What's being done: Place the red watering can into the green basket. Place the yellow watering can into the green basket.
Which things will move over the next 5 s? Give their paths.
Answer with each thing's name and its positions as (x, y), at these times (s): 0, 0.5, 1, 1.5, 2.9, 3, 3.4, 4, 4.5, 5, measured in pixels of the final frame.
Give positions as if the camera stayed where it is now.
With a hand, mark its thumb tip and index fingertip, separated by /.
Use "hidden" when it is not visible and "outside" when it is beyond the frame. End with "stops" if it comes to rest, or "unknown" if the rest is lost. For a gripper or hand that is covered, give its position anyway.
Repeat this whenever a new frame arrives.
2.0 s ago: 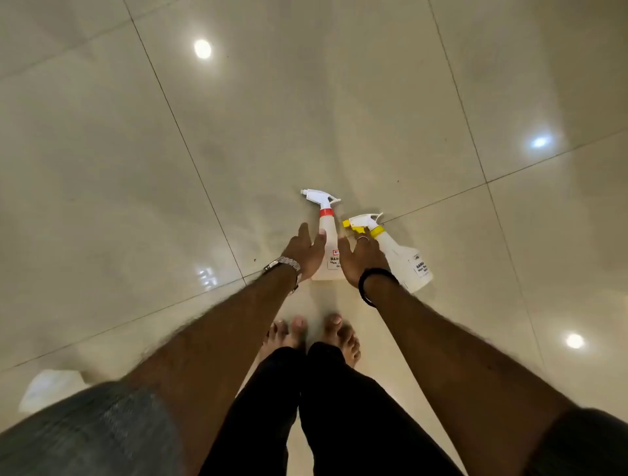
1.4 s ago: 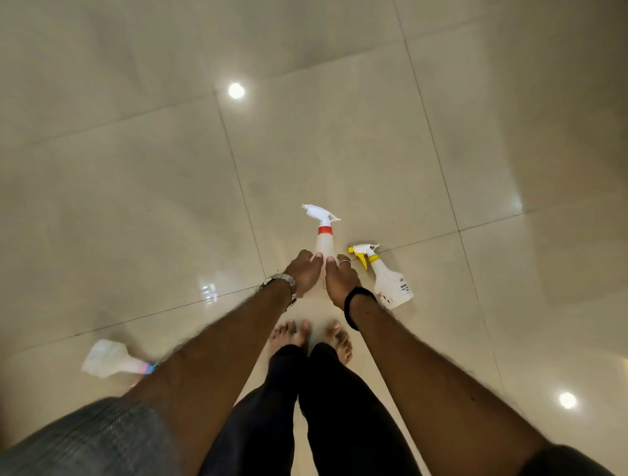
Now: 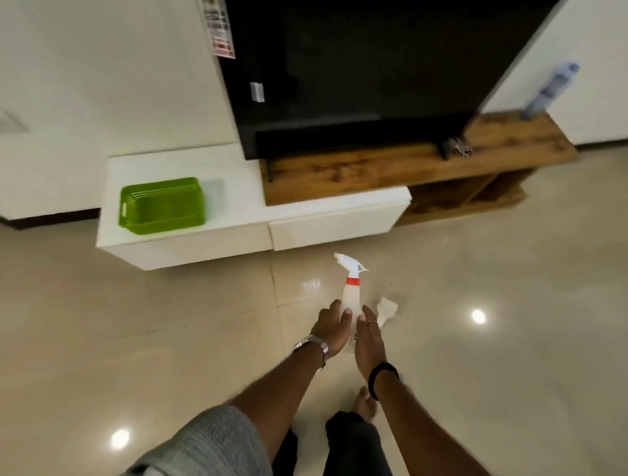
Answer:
white spray bottle with red collar: (351, 300) (198, 268) (116, 196) (118, 183) (139, 197) stops
left hand: (348, 309)/(344, 308) (191, 274)/(200, 275) (114, 202)/(126, 201) (109, 190)/(105, 179) (92, 235)/(92, 224) (80, 248)/(87, 242) (118, 224)/(123, 211) (328, 303)/(346, 283) (489, 471)/(515, 457) outside
right hand: (363, 317)/(363, 306) (210, 271)/(213, 262) (130, 205)/(137, 196) (112, 188)/(121, 180) (160, 215)/(172, 205) (174, 224)/(188, 217) (220, 249)/(244, 239) (348, 377)/(384, 386) outside outside

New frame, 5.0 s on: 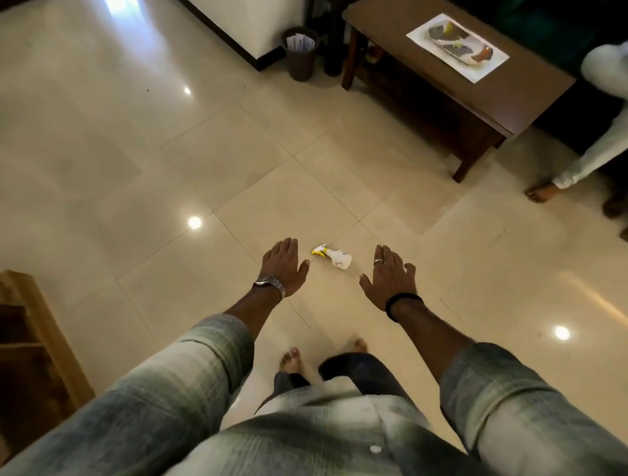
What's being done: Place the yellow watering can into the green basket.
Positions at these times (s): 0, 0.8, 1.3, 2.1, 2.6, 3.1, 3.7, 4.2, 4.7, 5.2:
white spray bottle with yellow trigger: (336, 257) (336, 257) (336, 257) (313, 220) (274, 226) (237, 421) outside outside outside outside
left hand: (306, 261)/(294, 242) (327, 212)/(312, 201) (329, 247)/(321, 255) (310, 224)/(316, 233) (273, 236)/(281, 237) (245, 437)/(246, 420) outside outside outside outside
right hand: (365, 275)/(383, 248) (370, 212)/(375, 197) (338, 246)/(344, 242) (311, 220)/(318, 225) (275, 228)/(282, 234) (244, 429)/(246, 415) outside outside outside outside

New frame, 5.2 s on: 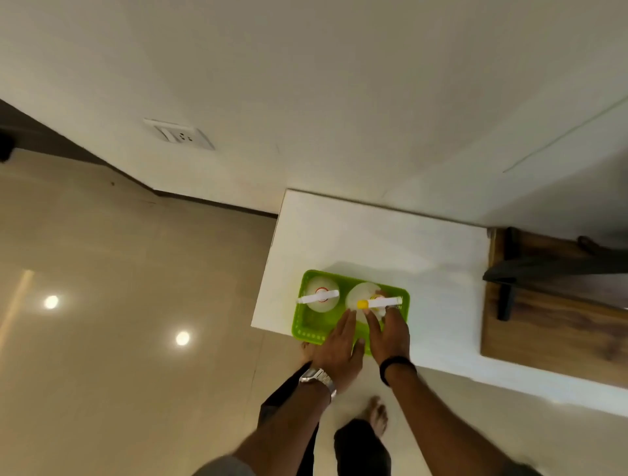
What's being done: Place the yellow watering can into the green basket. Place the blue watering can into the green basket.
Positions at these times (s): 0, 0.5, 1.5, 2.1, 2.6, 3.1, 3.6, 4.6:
left hand: (360, 339)/(352, 307) (350, 341)/(344, 310) outside outside outside outside outside outside
right hand: (367, 313)/(376, 302) (355, 314)/(368, 293) outside outside outside outside outside outside

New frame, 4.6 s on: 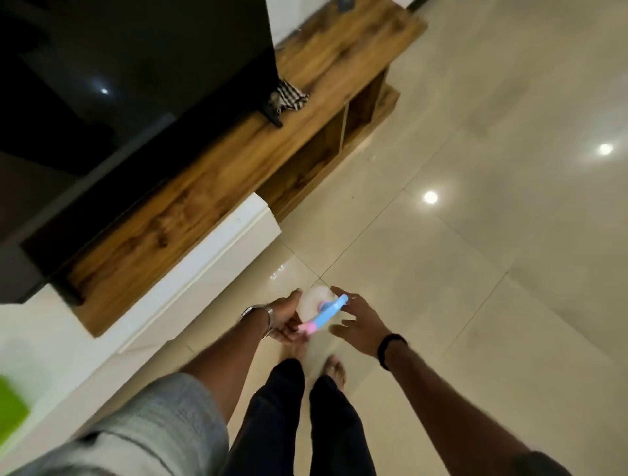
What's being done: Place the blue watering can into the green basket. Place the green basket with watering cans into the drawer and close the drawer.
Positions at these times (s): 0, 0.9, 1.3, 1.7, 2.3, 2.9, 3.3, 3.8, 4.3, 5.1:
spray bottle with blue and pink head: (318, 305) outside outside outside outside outside outside stops
white drawer: hidden (60, 427) (60, 427) (60, 427) hidden hidden hidden hidden (59, 433) (52, 452)
left hand: (300, 289)/(304, 328) outside outside outside outside outside outside outside outside outside
right hand: (335, 332)/(329, 301) outside outside outside outside outside/(1, 413) outside outside (63, 451)/(69, 432) (63, 475)/(62, 435)

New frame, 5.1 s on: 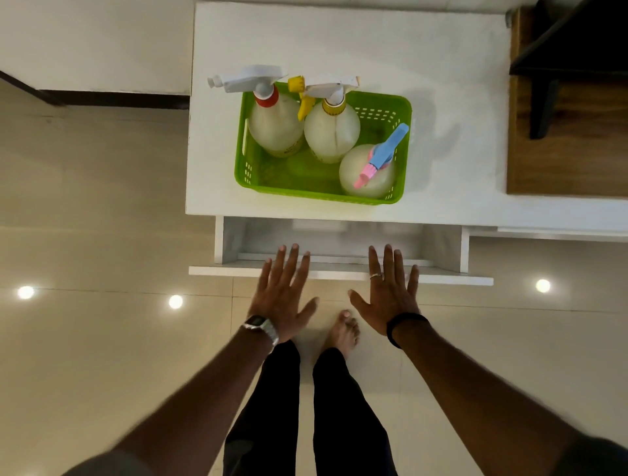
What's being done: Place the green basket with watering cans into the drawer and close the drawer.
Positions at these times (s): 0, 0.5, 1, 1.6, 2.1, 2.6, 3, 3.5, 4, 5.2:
white spray bottle with red collar: (274, 118) (274, 118) (274, 118) (274, 118) (274, 118) (275, 120) (260, 183) (275, 295) (273, 303) (252, 306)
white spray bottle with yellow trigger: (332, 126) (332, 126) (332, 126) (332, 126) (332, 126) (332, 127) (324, 193) (314, 295) (307, 305) (286, 309)
spray bottle with blue and pink head: (369, 169) (369, 169) (369, 169) (369, 169) (369, 169) (369, 169) (362, 233) (344, 323) (330, 330) (308, 335)
green plastic basket: (323, 145) (323, 145) (323, 145) (323, 145) (323, 145) (323, 146) (315, 209) (311, 309) (304, 317) (281, 322)
white drawer: (341, 251) (340, 276) (338, 303) (336, 314) stops
left hand: (317, 298)/(304, 253) (320, 349)/(303, 298) (320, 410)/(306, 355) (305, 376)/(286, 332) (193, 139)/(220, 160) (229, 125)/(255, 142) (221, 207)/(247, 214) (243, 295)/(263, 304) (245, 300)/(264, 309) (249, 413)/(268, 413)
right hand: (353, 292)/(374, 250) (355, 341)/(368, 301) (355, 402)/(367, 354) (362, 374)/(376, 331) (418, 151)/(415, 147) (398, 154)/(391, 159) (386, 233)/(377, 231) (363, 317)/(357, 308) (353, 322)/(348, 313) (368, 349)/(350, 355)

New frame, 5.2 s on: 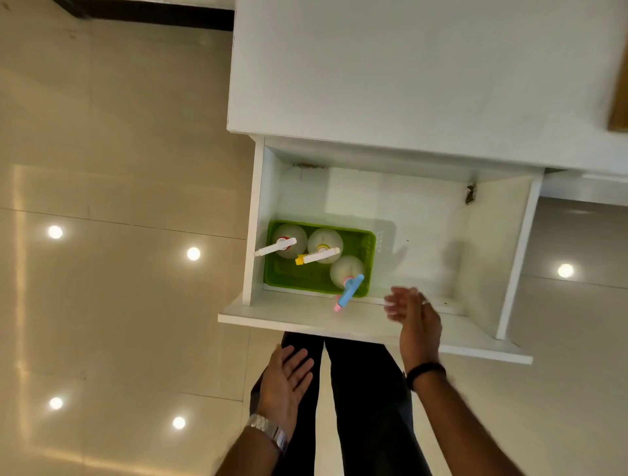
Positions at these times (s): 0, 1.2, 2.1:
white spray bottle with red collar: (289, 241) (295, 186) hidden
white spray bottle with yellow trigger: (325, 246) (334, 190) hidden
spray bottle with blue and pink head: (347, 275) (360, 221) hidden
green plastic basket: (319, 259) (328, 204) hidden
white drawer: (385, 249) (393, 216) (395, 143)
left hand: (283, 344)/(299, 348) (261, 229)/(295, 240) (268, 115)/(311, 138)
right hand: (413, 293)/(391, 299) (480, 259)/(446, 259) (513, 141)/(463, 155)

